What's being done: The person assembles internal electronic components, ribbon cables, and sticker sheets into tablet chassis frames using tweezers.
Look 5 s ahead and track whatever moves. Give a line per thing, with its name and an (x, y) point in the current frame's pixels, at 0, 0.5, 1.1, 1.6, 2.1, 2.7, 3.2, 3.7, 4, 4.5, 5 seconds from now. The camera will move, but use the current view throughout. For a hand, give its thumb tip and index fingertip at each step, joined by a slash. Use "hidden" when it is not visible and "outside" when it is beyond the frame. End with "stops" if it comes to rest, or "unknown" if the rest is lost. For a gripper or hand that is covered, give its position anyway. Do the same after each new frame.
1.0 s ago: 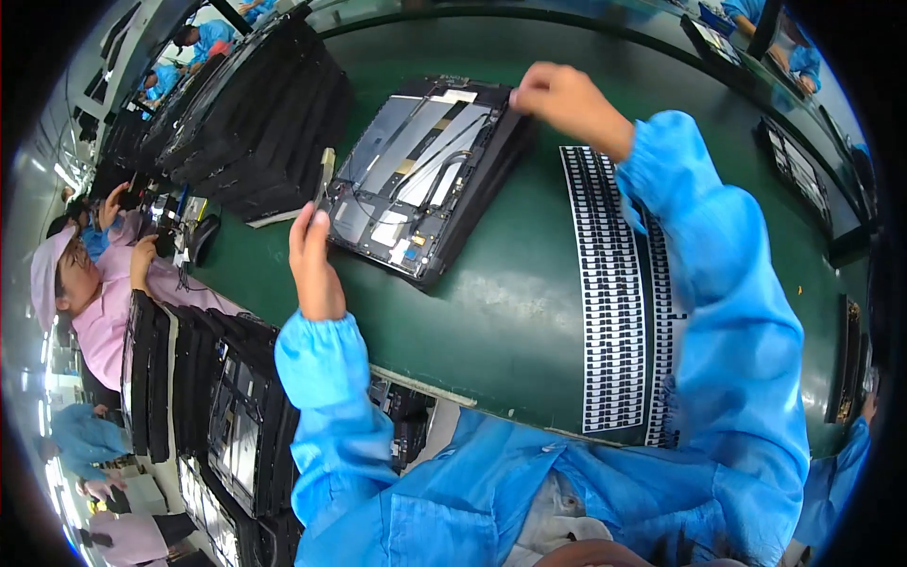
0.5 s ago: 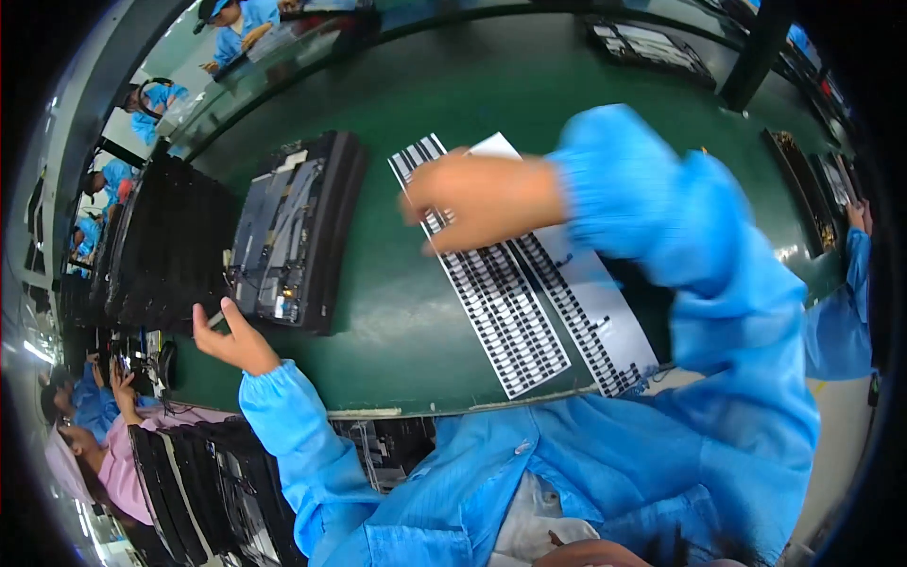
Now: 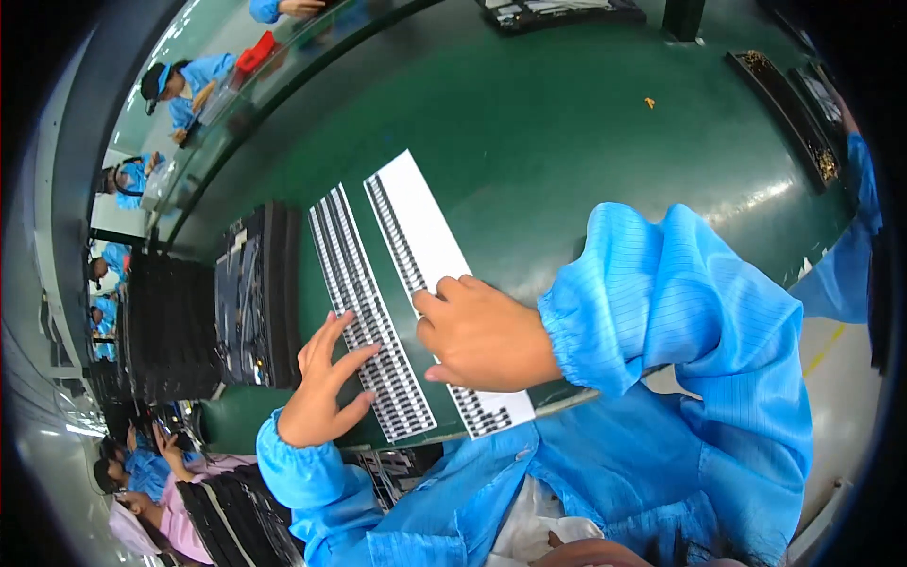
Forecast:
black tablet chassis with silver panels and ribbon cables: (560, 10) (540, 13) (616, 6) (576, 207) (576, 207) (569, 201) (570, 212) (570, 212) (572, 214) (582, 217) (582, 217)
full sheet of black stickers: (366, 315) (368, 304) (372, 290) stops
mostly used white sticker sheet: (439, 291) (464, 286) stops
left hand: (371, 400)/(373, 344) (504, 63)/(451, 27) (469, 23)/(430, 1) (478, 338)/(475, 290) (475, 315)/(467, 267) (549, 334)/(574, 292) (546, 330)/(570, 292) (565, 329)/(591, 299) (564, 332)/(599, 305) (542, 349)/(583, 318) (487, 392)/(504, 361)
right hand: (441, 370)/(440, 329) (598, 8)/(621, 11) (683, 38)/(667, 10) (675, 182)/(670, 159) (491, 286)/(493, 277) (655, 259)/(656, 257) (644, 276)/(642, 269) (647, 274)/(643, 265) (642, 277)/(638, 268) (683, 275)/(653, 259) (544, 366)/(538, 363)

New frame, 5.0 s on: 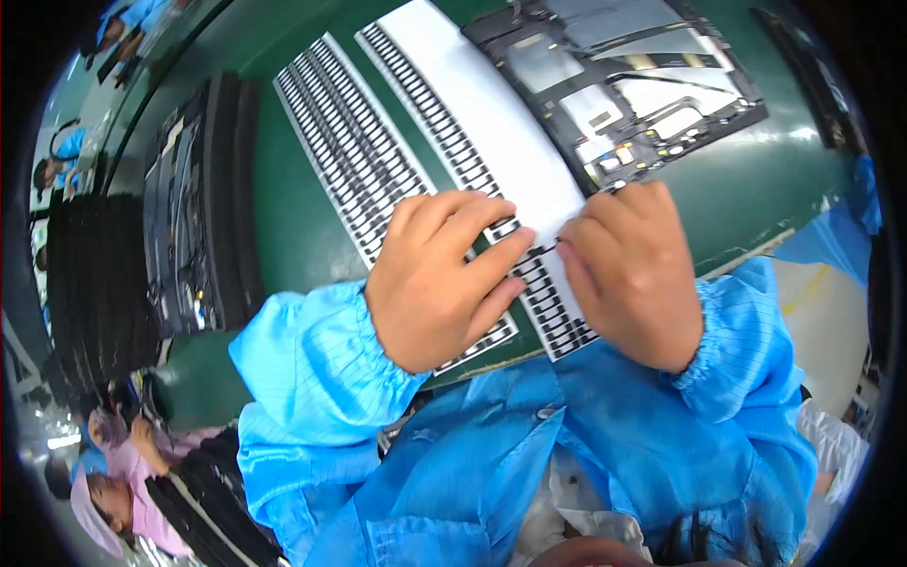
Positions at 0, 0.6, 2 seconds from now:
left hand: (501, 288)/(530, 239) (544, 246)/(598, 139) (671, 181)/(715, 149)
right hand: (578, 249)/(575, 241) (772, 132)/(767, 136) (742, 126)/(742, 120)

